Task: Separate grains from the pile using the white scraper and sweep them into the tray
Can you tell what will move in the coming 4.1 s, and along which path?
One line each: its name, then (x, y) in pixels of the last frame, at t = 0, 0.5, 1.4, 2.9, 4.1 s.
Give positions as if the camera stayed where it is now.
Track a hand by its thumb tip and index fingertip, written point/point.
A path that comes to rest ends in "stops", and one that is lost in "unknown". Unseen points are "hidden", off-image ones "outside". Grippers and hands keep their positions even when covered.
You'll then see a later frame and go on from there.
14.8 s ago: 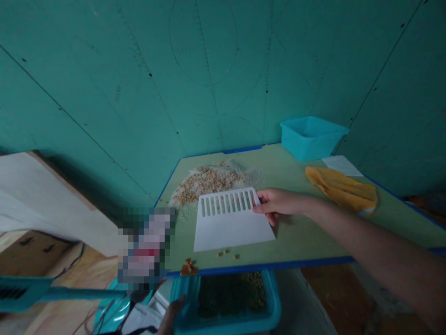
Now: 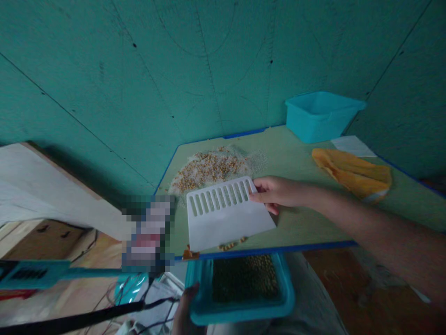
white slotted scraper: (228, 214) (233, 218) (237, 222) (230, 211) (235, 181)
right hand: (248, 200)/(252, 200) (256, 212)/(257, 209) (263, 219)/(263, 216) (259, 213)/(258, 215) (260, 176)/(251, 175)

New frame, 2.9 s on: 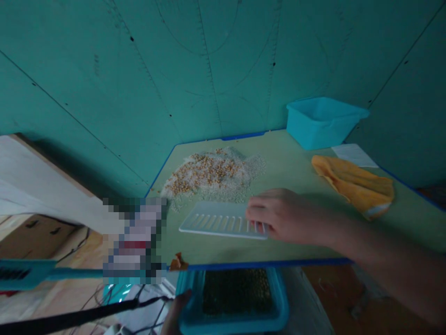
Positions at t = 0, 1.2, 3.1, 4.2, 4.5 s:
white slotted scraper: (224, 220) (231, 186) (244, 175) (238, 184) (245, 171)
left hand: (195, 287)/(197, 270) (194, 290)/(187, 301) unknown
right hand: (254, 224)/(253, 226) (258, 183)/(248, 181) (262, 170)/(271, 172) (256, 178)/(266, 179) (263, 161)/(267, 164)

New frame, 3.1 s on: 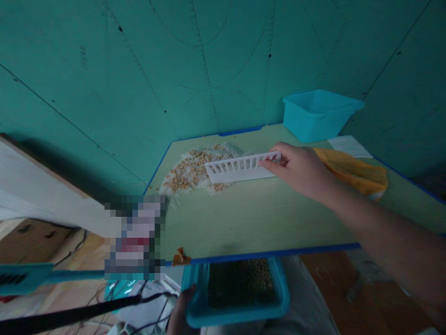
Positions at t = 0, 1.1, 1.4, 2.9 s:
white slotted scraper: (242, 168) (237, 178) (244, 165) (239, 188)
right hand: (261, 163)/(270, 165) (255, 171)/(265, 171) (262, 153)/(266, 156) (252, 170)/(253, 169)

